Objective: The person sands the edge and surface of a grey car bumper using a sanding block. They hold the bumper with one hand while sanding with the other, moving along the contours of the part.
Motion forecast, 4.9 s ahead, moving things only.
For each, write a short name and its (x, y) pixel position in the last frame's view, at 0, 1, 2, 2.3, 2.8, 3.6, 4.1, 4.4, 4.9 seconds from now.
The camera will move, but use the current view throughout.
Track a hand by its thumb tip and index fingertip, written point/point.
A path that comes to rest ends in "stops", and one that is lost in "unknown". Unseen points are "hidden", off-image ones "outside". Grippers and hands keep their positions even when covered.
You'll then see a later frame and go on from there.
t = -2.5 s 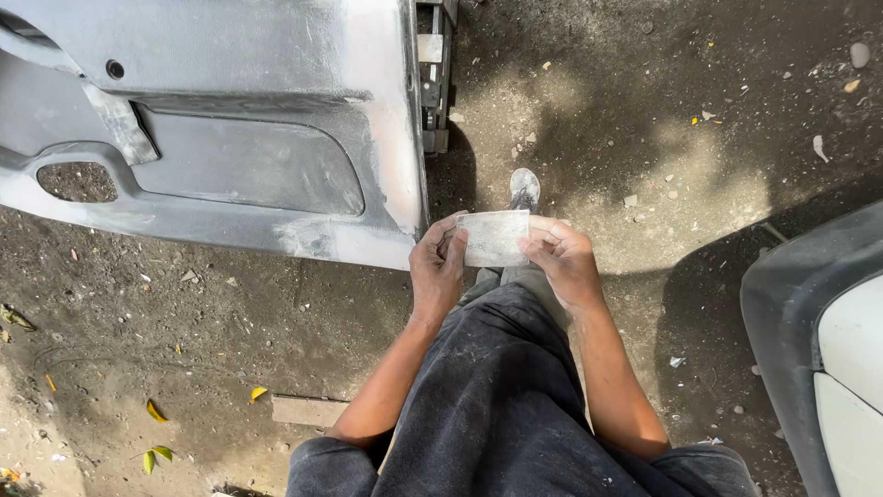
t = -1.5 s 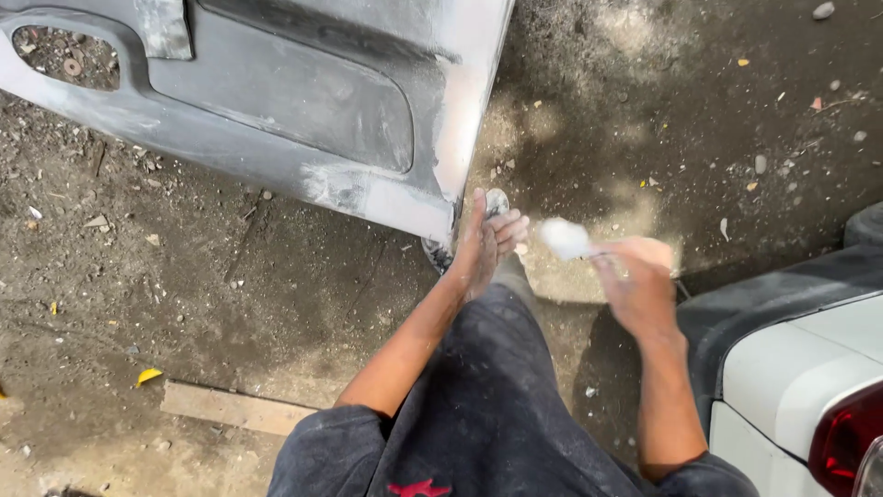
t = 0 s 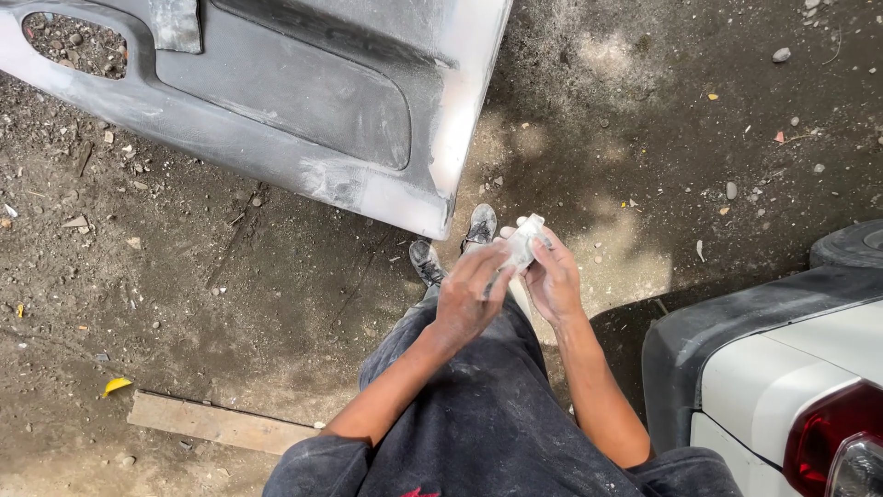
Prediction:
folded white sandpaper piece: (523, 243) (506, 253) (505, 270) (496, 228) (482, 193) (486, 166) (488, 168) (486, 164) (477, 193)
left hand: (511, 272)/(507, 254) (506, 267)/(497, 248) (488, 250)/(478, 256) (461, 188)/(454, 189) (426, 1)/outside stops
right hand: (533, 242)/(522, 223) (509, 250)/(531, 216) (488, 273)/(486, 265) (483, 223)/(477, 224) (469, 182)/(468, 175) (473, 149)/(477, 138) (474, 152)/(479, 140) (474, 148)/(476, 139) (463, 182)/(463, 177)

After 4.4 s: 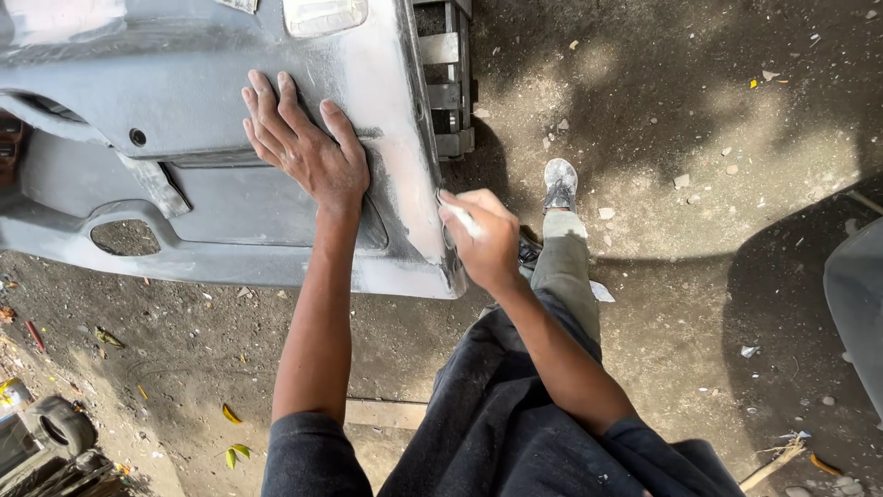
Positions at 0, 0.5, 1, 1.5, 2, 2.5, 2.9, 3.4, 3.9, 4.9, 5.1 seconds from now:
folded white sandpaper piece: (464, 220) (467, 250) (470, 260) (460, 224) (454, 215) (459, 245) (458, 225) (460, 222) (464, 230) (470, 260) (472, 268)
right hand: (443, 210)/(444, 197) (446, 246)/(449, 237) (452, 255)/(451, 244) (444, 218)/(442, 200) (436, 202)/(435, 194) (442, 239)/(442, 227) (442, 219)/(438, 206) (443, 217)/(442, 204) (452, 234)/(452, 237) (452, 257)/(451, 247) (452, 264)/(451, 252)

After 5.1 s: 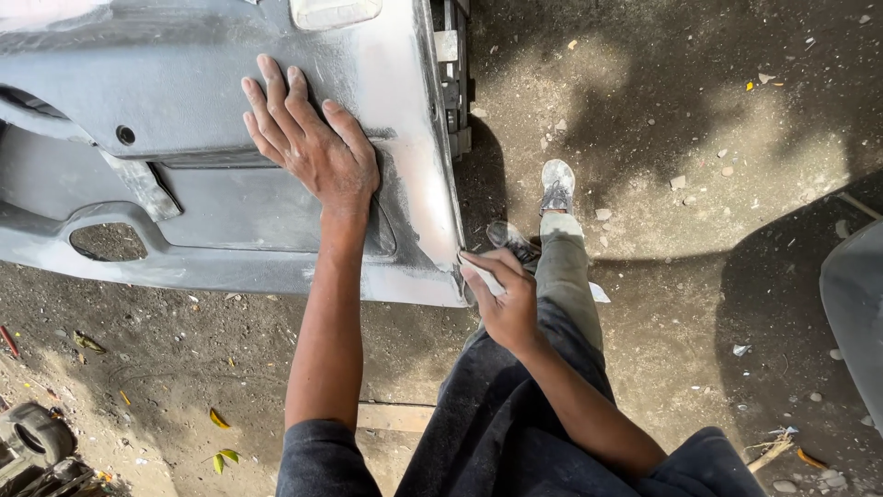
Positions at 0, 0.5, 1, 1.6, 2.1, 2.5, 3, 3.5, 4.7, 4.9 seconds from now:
folded white sandpaper piece: (484, 276) (479, 255) (479, 248) (478, 254) (470, 220) (475, 275) (464, 219) (463, 241) (475, 266) (473, 243)
right hand: (464, 272)/(463, 259) (462, 251)/(462, 238) (463, 243)/(460, 233) (459, 251)/(459, 240) (455, 212)/(452, 202) (457, 271)/(455, 259) (449, 210)/(447, 198) (445, 233)/(445, 222) (459, 262)/(459, 251) (454, 238)/(454, 224)

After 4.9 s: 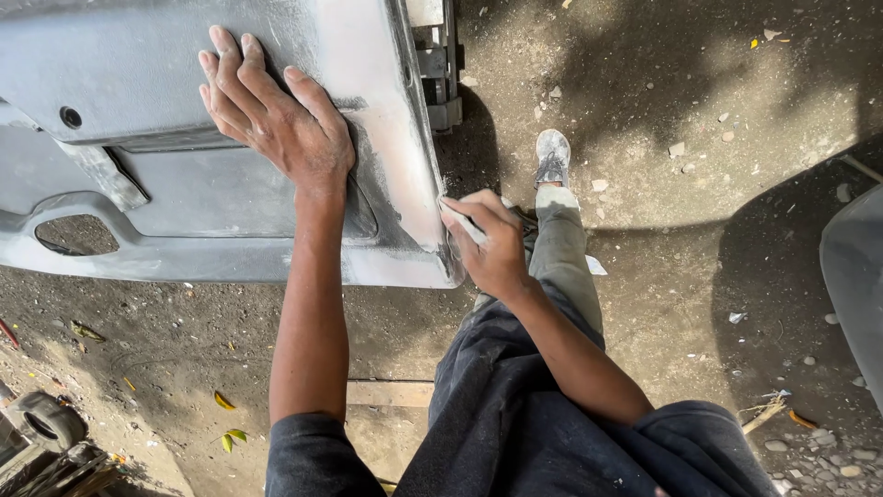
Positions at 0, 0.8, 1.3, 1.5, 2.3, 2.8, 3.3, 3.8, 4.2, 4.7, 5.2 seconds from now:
folded white sandpaper piece: (465, 224) (465, 251) (467, 256) (463, 229) (464, 235) (453, 195) (458, 224) (467, 253) (455, 201) (456, 236) (497, 211)
left hand: (291, 73)/(248, 41) (288, 70)/(246, 38) (283, 69)/(239, 37) (283, 69)/(242, 37) (281, 63)/(237, 30) (285, 70)/(244, 40) (283, 71)/(238, 40) (291, 67)/(243, 36) (293, 73)/(247, 42) (291, 74)/(240, 43) (269, 83)/(217, 52)
right hand: (445, 218)/(445, 204) (446, 247)/(448, 232) (446, 253)/(446, 237) (446, 223)/(446, 211) (446, 231)/(446, 218) (434, 187)/(434, 172) (437, 217)/(435, 206) (446, 245)/(446, 232) (438, 188)/(435, 179) (439, 228)/(436, 216) (483, 207)/(481, 184)

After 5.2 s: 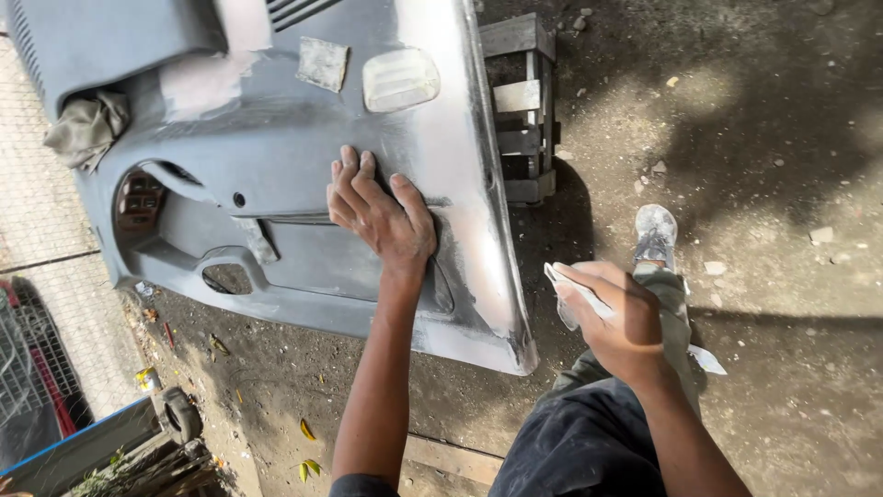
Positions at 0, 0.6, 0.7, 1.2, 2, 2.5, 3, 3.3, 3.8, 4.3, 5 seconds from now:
folded white sandpaper piece: (577, 294) (547, 306) (545, 300) (531, 270) (655, 282) (629, 307) (532, 332) (541, 336) (530, 290) (541, 350) (516, 269)
left hand: (397, 178)/(365, 156) (414, 175)/(382, 154) (414, 178)/(384, 157) (414, 186)/(386, 164) (483, 216)/(480, 178) (440, 177)/(429, 139) (456, 208)/(396, 141) (431, 175)/(391, 133) (425, 170)/(381, 130) (434, 171)/(385, 130) (420, 171)/(374, 131)
right hand: (563, 289)/(563, 267) (535, 310)/(533, 293) (530, 296)/(530, 276) (523, 266)/(522, 248) (646, 275)/(646, 276) (620, 305)/(621, 299) (515, 311)/(516, 296) (521, 321)/(522, 304) (515, 295)/(515, 276) (520, 337)/(520, 320) (504, 281)/(503, 270)

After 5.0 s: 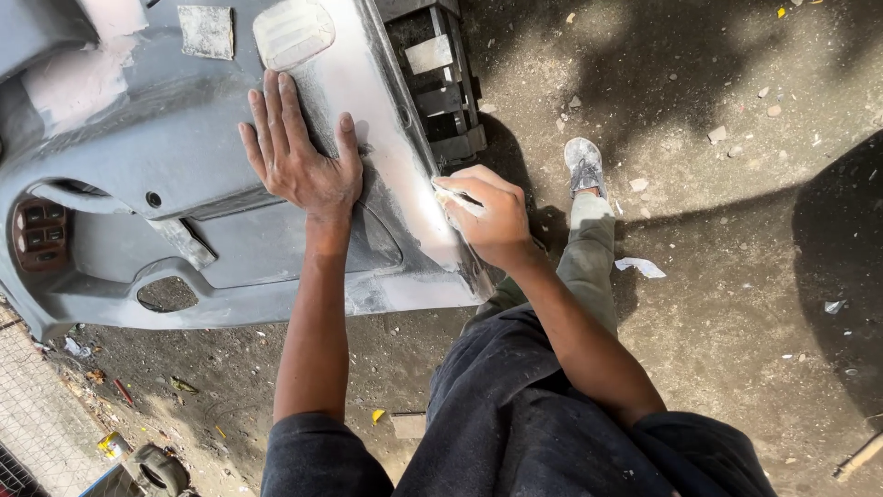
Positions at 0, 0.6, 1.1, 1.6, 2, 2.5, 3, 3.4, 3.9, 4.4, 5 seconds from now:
folded white sandpaper piece: (459, 200) (465, 223) (457, 221) (481, 273) (456, 231) (548, 168) (485, 277) (431, 233) (493, 271) stops
left hand: (343, 113)/(286, 80) (322, 116)/(291, 82) (317, 116)/(286, 82) (305, 112)/(275, 74) (301, 122)/(276, 84) (442, 256)/(437, 217) (356, 155)/(300, 96) (359, 134)/(283, 88) (366, 122)/(292, 81) (344, 121)/(291, 81) (339, 120)/(283, 78)
right hand: (450, 214)/(446, 204) (455, 224)/(455, 203) (457, 224)/(451, 205) (469, 264)/(458, 248) (462, 233)/(449, 214) (538, 162)/(540, 145) (473, 274)/(465, 249) (437, 243)/(424, 219) (468, 257)/(464, 237) (477, 265)/(476, 247) (468, 263)/(467, 242)

